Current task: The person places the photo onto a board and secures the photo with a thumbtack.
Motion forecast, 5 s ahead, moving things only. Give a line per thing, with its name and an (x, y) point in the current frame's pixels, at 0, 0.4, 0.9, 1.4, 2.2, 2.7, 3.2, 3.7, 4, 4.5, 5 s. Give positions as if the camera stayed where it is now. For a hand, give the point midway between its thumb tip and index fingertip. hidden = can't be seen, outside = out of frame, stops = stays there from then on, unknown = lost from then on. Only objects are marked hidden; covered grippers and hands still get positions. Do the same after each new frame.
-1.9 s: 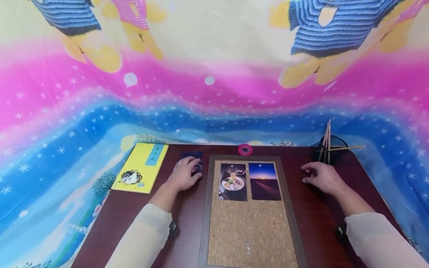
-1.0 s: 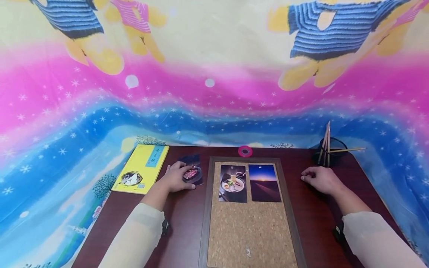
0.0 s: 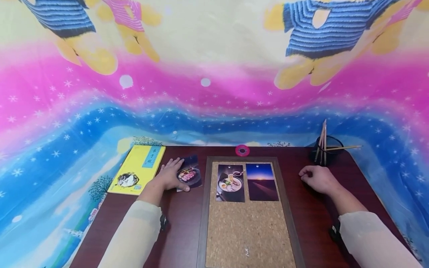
photo of sliced steak dish: (188, 173) (188, 173) (187, 173) (185, 172) (193, 172) (203, 179) (213, 191) (220, 201) (225, 208) (234, 216) (241, 223)
small clear thumbtack: hidden hidden hidden hidden hidden hidden hidden (286, 188) (284, 191) (279, 193) (273, 196)
left hand: (188, 174) (188, 175) (187, 174) (185, 172) (195, 174) (204, 180) (213, 191) (221, 202) (226, 208) (235, 216) (241, 223)
right hand: (304, 177) (303, 177) (305, 178) (306, 177) (303, 180) (300, 182) (294, 186) (290, 190) (287, 192) (283, 194) (277, 197)

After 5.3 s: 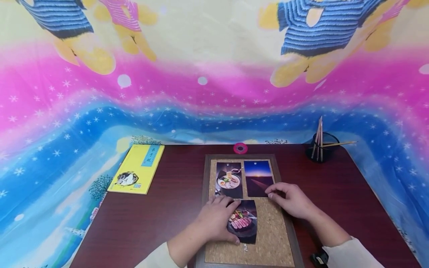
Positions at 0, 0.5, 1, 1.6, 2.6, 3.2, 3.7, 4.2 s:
photo of sliced steak dish: (242, 221) (245, 225) (245, 229) (246, 229) hidden hidden (245, 230) hidden
small clear thumbtack: (267, 194) (257, 197) (251, 202) (242, 201) stops
left hand: (242, 221) (246, 225) (246, 228) (246, 229) unknown
right hand: (271, 195) (261, 197) (253, 201) (246, 202) (242, 205) stops

